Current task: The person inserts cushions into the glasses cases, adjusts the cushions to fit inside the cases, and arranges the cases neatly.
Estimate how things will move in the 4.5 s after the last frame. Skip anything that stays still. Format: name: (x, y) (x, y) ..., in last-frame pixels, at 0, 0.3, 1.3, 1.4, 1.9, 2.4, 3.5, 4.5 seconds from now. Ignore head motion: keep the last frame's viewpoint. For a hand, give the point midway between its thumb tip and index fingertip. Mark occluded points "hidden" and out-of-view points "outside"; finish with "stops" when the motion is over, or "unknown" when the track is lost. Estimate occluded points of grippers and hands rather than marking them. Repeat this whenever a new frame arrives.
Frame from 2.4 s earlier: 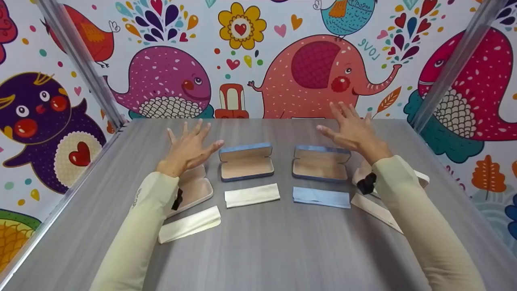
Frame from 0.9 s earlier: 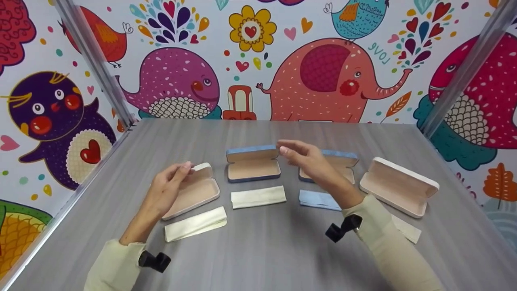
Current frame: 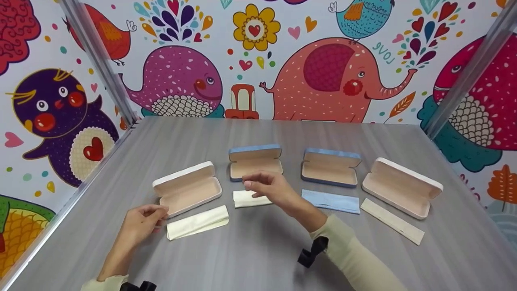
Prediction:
pale yellow folded cloth: (198, 222) (198, 222) (197, 223) (197, 222) (197, 224) (197, 215) (192, 196) (190, 194)
left hand: (167, 214) (167, 221) (171, 231) (171, 232) (170, 232) (172, 222) (168, 207) (163, 204)
right hand: (243, 186) (234, 194) (220, 213) (220, 214) (222, 218) (221, 208) (216, 184) (214, 184)

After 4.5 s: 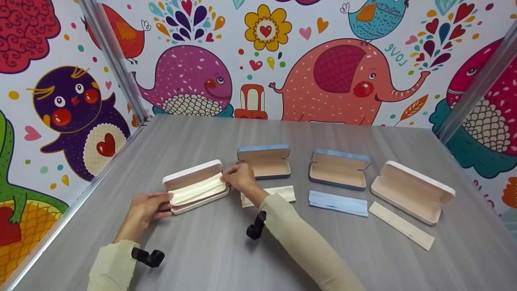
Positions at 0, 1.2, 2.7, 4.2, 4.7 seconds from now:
left hand: (172, 201) (163, 198) (167, 188) (171, 195) (171, 198)
right hand: (222, 182) (226, 171) (220, 168) (216, 178) (218, 180)

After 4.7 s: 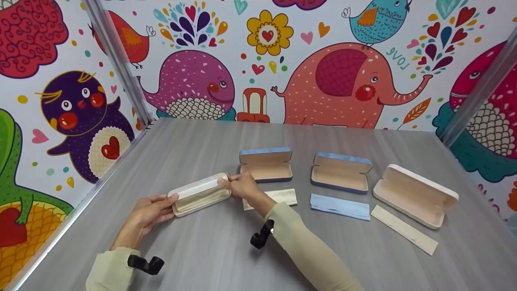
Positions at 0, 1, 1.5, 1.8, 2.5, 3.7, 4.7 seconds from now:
left hand: (173, 200) (176, 205) (176, 207) (177, 207) (177, 209) (175, 191) (234, 185)
right hand: (220, 182) (222, 187) (223, 188) (223, 189) (224, 191) (228, 182) (275, 175)

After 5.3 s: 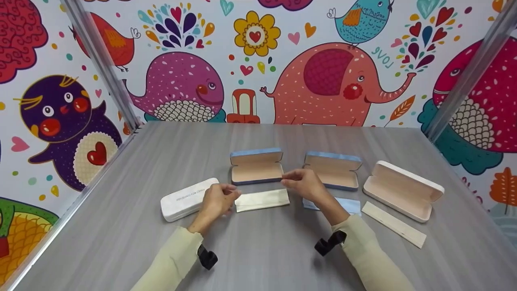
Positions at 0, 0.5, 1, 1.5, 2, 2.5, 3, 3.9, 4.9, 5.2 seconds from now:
cream folded cloth: (262, 200) (262, 200) (263, 199) (263, 197) (263, 194) (261, 183) (259, 173) stops
left hand: (238, 194) (240, 199) (238, 206) (240, 203) (243, 197) (239, 186) (238, 176) (233, 172) (233, 176) (233, 177)
right hand: (282, 182) (285, 189) (282, 194) (285, 195) (282, 190) (281, 178) (279, 171) stops

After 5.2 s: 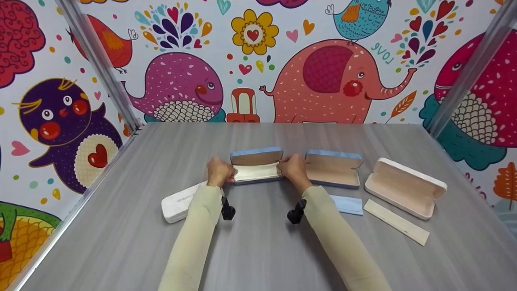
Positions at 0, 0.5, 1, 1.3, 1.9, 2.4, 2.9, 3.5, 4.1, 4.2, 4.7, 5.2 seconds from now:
left hand: (234, 177) (229, 172) (225, 158) (230, 157) (234, 159) (236, 163) (237, 166) (236, 168) (237, 173) stops
right hand: (279, 170) (284, 165) (283, 151) (281, 151) (280, 155) (278, 157) (278, 159) (279, 162) (281, 166) stops

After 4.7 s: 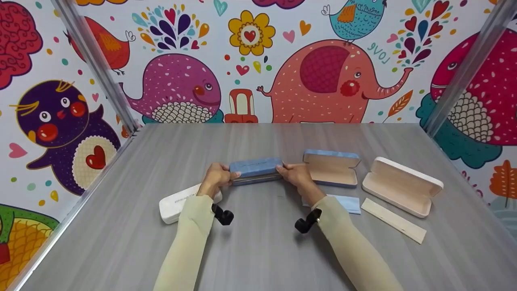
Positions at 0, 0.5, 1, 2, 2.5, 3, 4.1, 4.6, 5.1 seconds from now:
light blue folded cloth: (347, 204) (347, 204) (347, 204) (347, 204) (347, 204) (347, 204) (347, 204) (336, 200) (335, 200)
left hand: (235, 176) (235, 177) (235, 178) (233, 168) (246, 165) (271, 169) (302, 192) (305, 197) (306, 200)
right hand: (279, 169) (280, 170) (279, 171) (277, 163) (288, 161) (310, 166) (351, 194) (352, 199) (351, 204)

